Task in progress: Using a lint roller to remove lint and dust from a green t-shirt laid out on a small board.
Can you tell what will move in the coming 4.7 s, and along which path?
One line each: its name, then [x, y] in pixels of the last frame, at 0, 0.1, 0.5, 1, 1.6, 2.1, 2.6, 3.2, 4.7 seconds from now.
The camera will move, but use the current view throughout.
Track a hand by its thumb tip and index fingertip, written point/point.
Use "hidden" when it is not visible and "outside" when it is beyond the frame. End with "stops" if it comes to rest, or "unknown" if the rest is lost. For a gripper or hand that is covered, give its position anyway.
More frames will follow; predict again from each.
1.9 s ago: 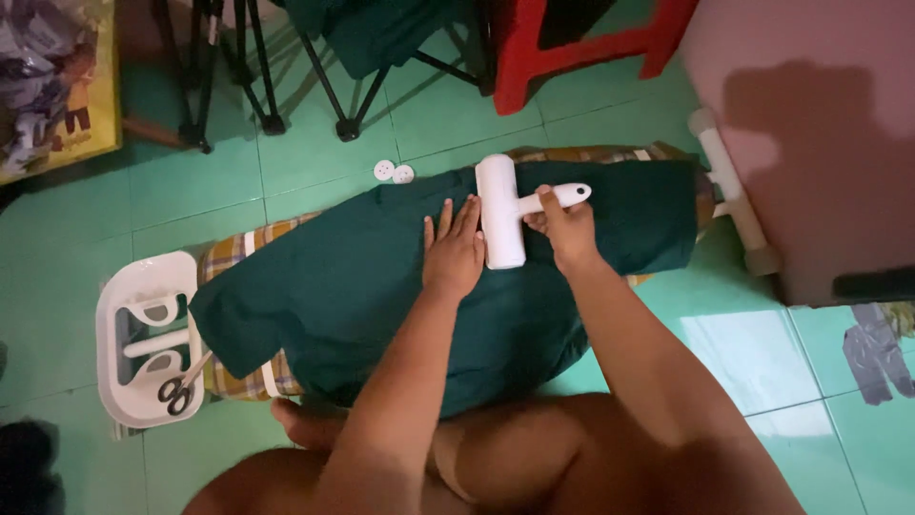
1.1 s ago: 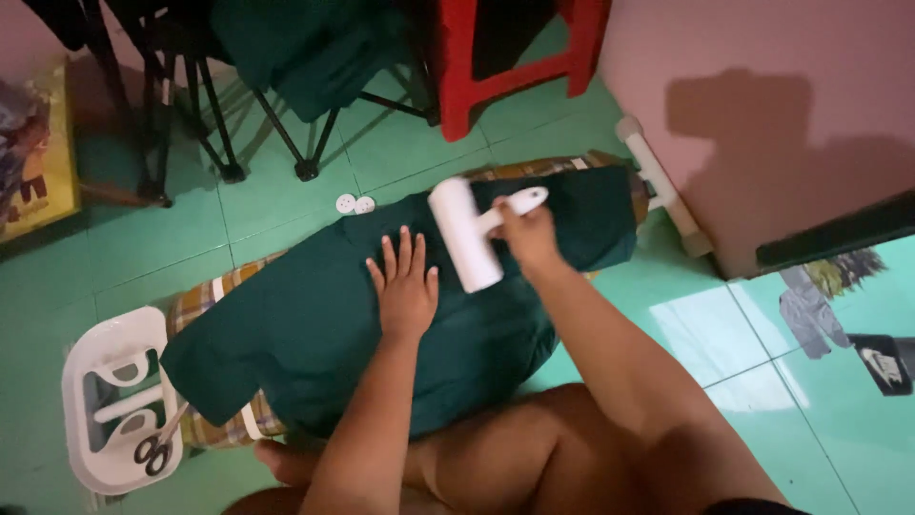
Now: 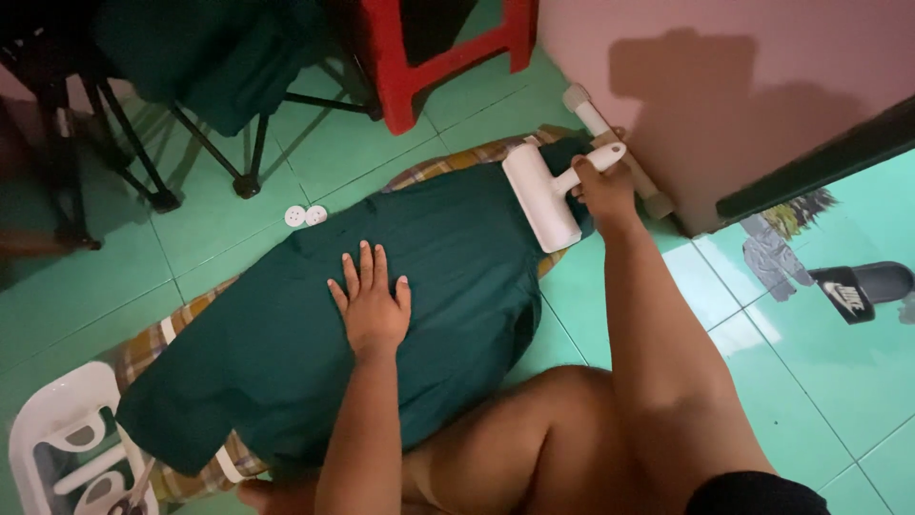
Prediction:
white lint roller: [552, 190] [564, 185] [588, 177] [474, 202] [495, 209] [580, 181] [482, 217] [560, 197] [569, 187]
right hand: [580, 159]/[580, 166] [594, 153]/[591, 153] [627, 151]/[619, 145] [498, 163]/[503, 170] [517, 177]/[522, 180] [622, 148]/[620, 155] [505, 182]/[505, 186] [601, 172]/[594, 181] [621, 145]/[608, 146]

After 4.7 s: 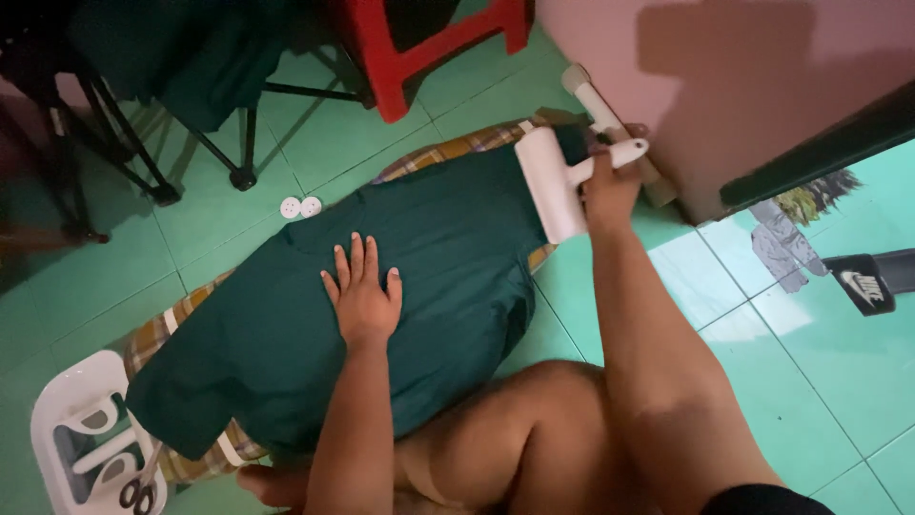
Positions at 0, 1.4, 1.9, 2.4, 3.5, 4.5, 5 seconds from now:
white lint roller: [563, 180] [493, 183] [450, 219] [450, 219] [446, 220] [497, 210] [572, 194]
right hand: [618, 136]/[605, 137] [532, 150]/[532, 159] [571, 161]/[585, 160] [591, 169]/[595, 174] [485, 188]/[489, 192] [515, 171]/[515, 172] [595, 163]/[601, 167]

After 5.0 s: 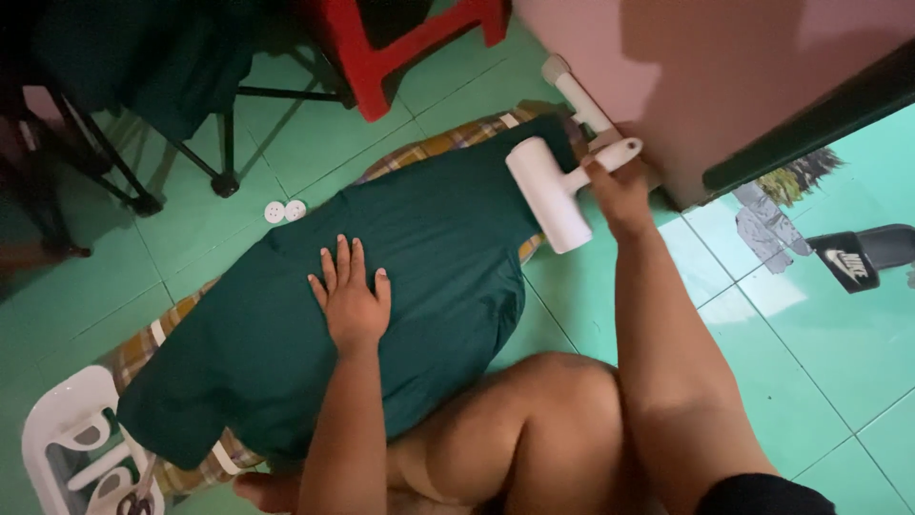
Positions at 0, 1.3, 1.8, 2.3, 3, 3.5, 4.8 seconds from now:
white lint roller: [560, 187] [571, 180] [556, 147] [421, 241] [577, 171] [499, 213] [512, 194]
right hand: [582, 155]/[588, 159] [602, 146]/[600, 149] [598, 124]/[599, 133] [431, 213]/[440, 220] [611, 145]/[593, 159] [522, 168]/[525, 175] [545, 151]/[538, 159]

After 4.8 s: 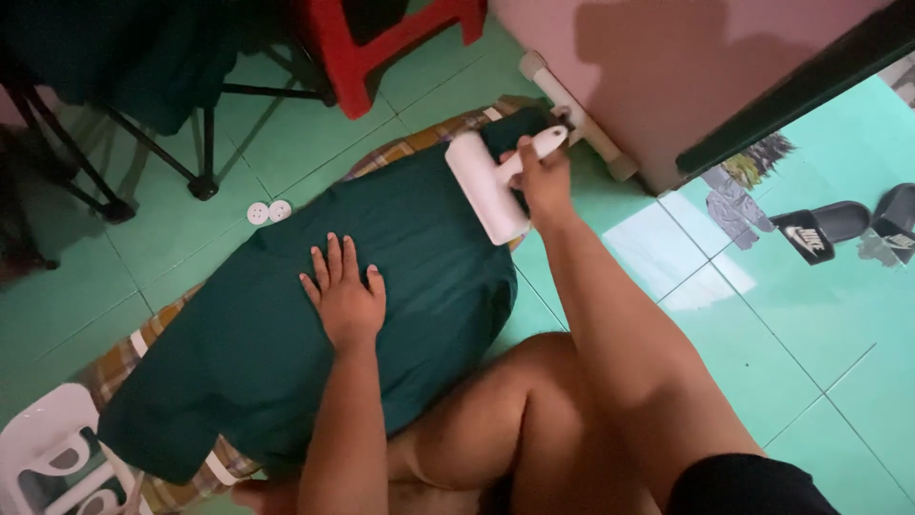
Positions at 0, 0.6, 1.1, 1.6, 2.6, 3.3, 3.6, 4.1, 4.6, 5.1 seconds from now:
white lint roller: [497, 180] [518, 157] [545, 156] [463, 175] [441, 200] [515, 177] [440, 219] [544, 159] [454, 190] [575, 139]
left hand: [370, 269]/[346, 240] [369, 268]/[345, 239] [369, 268]/[345, 238] [367, 268]/[344, 238] [362, 268]/[339, 237] [352, 268]/[328, 239] stops
right hand: [526, 137]/[519, 146] [554, 122]/[531, 137] [575, 126]/[573, 124] [498, 130]/[493, 135] [465, 155]/[463, 155] [543, 137]/[539, 143] [460, 175]/[459, 178] [587, 119]/[572, 129] [480, 149]/[485, 152] [614, 121]/[632, 113]

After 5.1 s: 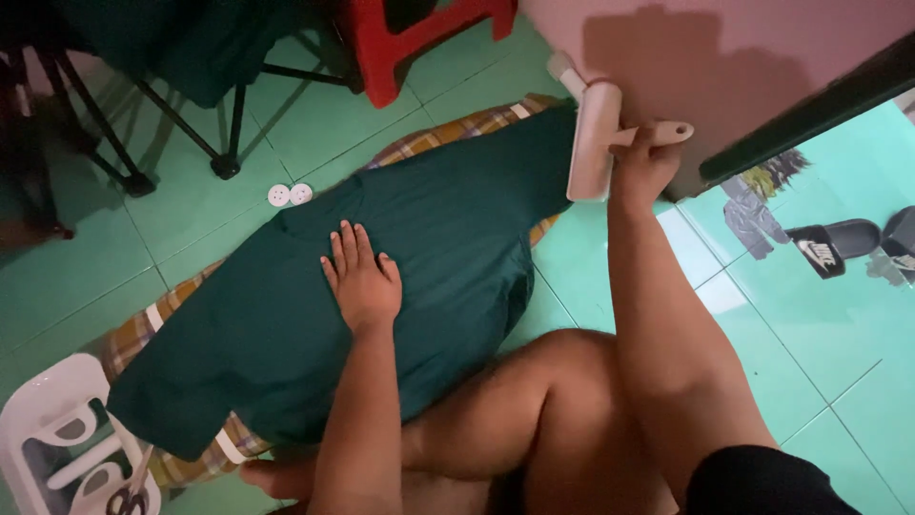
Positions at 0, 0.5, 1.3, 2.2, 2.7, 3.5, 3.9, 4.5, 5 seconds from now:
white lint roller: [606, 140] [553, 164] [466, 235] [468, 208] [542, 183] [489, 206] [492, 189] [519, 181] [535, 155]
right hand: [647, 124]/[665, 117] [597, 128]/[592, 130] [477, 202]/[470, 198] [488, 168]/[482, 169] [575, 146]/[572, 148] [509, 166]/[511, 163] [539, 144]/[527, 146] [561, 146]/[554, 147] [592, 120]/[580, 114]

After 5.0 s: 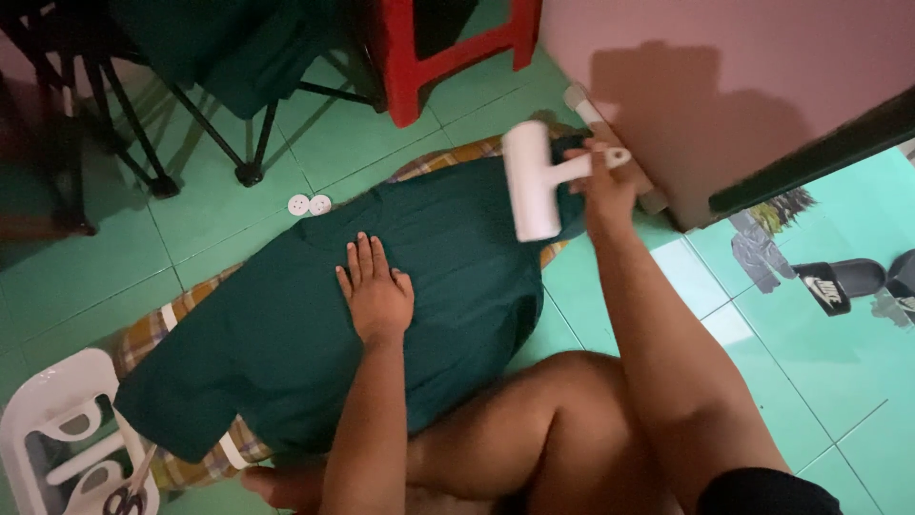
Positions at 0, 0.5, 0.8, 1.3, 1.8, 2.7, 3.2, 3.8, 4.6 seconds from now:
white lint roller: [545, 179] [435, 244] [439, 242] [436, 248] [441, 245] [452, 246] [511, 218] [561, 185] [517, 219]
right hand: [600, 147]/[589, 141] [444, 195]/[443, 203] [469, 175]/[468, 197] [438, 230]/[451, 239] [443, 214]/[449, 226] [469, 212]/[468, 216] [523, 191]/[532, 203] [566, 160]/[589, 161] [530, 189]/[539, 200]

